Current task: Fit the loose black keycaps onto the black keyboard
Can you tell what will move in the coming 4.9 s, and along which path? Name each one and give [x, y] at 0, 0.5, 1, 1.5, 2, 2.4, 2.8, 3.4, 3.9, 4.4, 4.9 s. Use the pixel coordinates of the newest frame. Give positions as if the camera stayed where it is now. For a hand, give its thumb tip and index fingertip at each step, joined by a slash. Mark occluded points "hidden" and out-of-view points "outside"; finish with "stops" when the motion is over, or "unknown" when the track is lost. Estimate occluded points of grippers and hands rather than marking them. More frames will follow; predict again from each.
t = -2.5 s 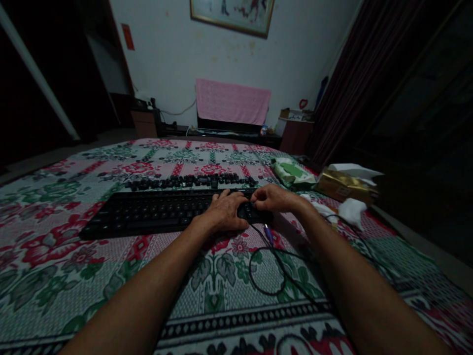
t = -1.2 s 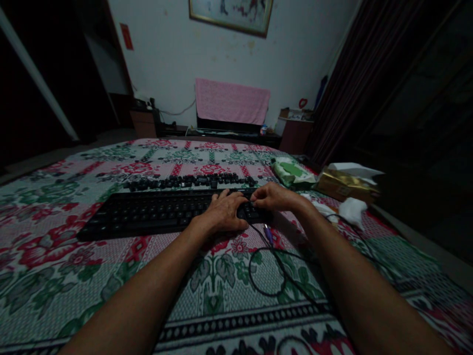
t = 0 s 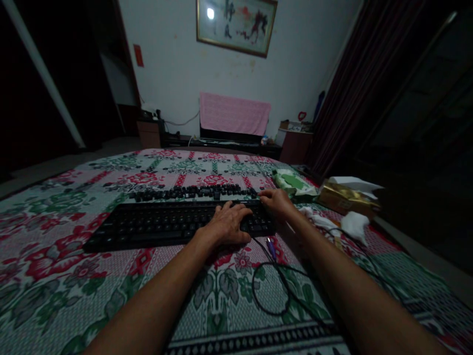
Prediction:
black keycap: hidden [254, 193] [259, 194] [264, 207] [261, 213] [259, 213] [258, 215] [259, 216] hidden hidden hidden
right hand: [261, 198]/[257, 197] [256, 197]/[253, 193] [260, 196]/[256, 192] [267, 212]/[261, 209] [266, 217]/[260, 215] [265, 217]/[258, 216] [264, 217]/[257, 216] [264, 217]/[257, 216] [262, 201]/[258, 201] [254, 194]/[256, 195] [261, 196]/[261, 198]

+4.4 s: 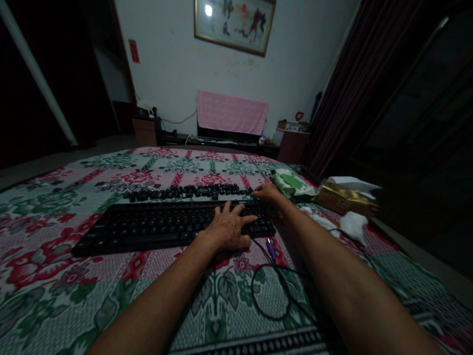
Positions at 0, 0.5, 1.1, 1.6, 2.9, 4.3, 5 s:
black keycap: [253, 193] [258, 194] [253, 200] [247, 201] [271, 208] [263, 212] [265, 212]
left hand: [249, 240]/[258, 218] [249, 241]/[257, 218] [250, 234]/[248, 200] [245, 202]/[245, 206] [243, 212]/[249, 211] [258, 215]/[264, 212] [257, 216]/[264, 212]
right hand: [253, 194]/[255, 195] [260, 195]/[260, 197] [258, 204]/[256, 201] [248, 208]/[251, 205] [274, 215]/[267, 208] [269, 219]/[261, 214] [270, 216]/[261, 213]

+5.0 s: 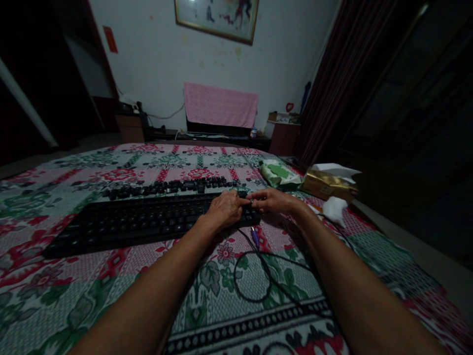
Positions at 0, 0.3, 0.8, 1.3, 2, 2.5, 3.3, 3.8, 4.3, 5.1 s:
black keycap: hidden hidden hidden [232, 183] [234, 182] [235, 183] [247, 193] [242, 199] stops
left hand: [242, 206]/[250, 202] [243, 207]/[250, 203] [238, 204]/[248, 202] [188, 201]/[192, 202] [191, 202]/[195, 200] stops
right hand: [254, 206]/[246, 203] [253, 206]/[246, 204] [253, 202]/[248, 197] [250, 197]/[253, 203] [237, 185]/[234, 182] [238, 185]/[236, 182] [248, 197]/[246, 193] [246, 203]/[243, 200] stops

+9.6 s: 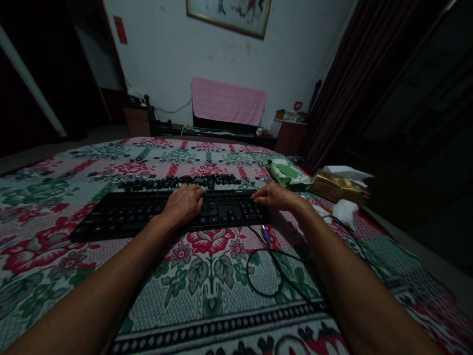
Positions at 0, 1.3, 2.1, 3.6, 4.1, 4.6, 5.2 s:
black keycap: hidden hidden hidden [239, 181] [240, 183] [253, 180] [255, 193]
right hand: [257, 201]/[251, 200] [258, 199]/[254, 201] [257, 201]/[250, 199] [242, 184]/[239, 178] [241, 183]/[240, 183] [254, 181]/[254, 179] [257, 195]/[254, 196]

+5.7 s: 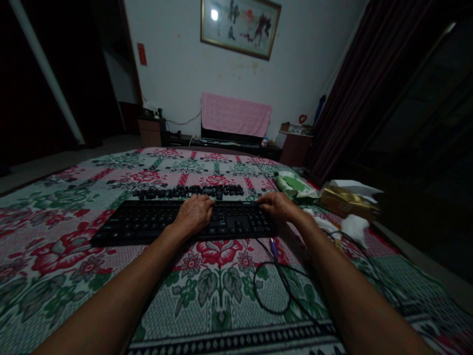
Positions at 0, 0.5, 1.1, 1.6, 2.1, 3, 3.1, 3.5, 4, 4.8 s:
right hand: [264, 207]/[258, 204] [262, 207]/[256, 205] [259, 208]/[255, 208] [260, 213]/[255, 213] [258, 213]/[252, 211] [259, 212]/[254, 213] [260, 211]/[256, 213] [260, 211]/[256, 213] [260, 212]/[255, 215] [258, 214]/[255, 213]

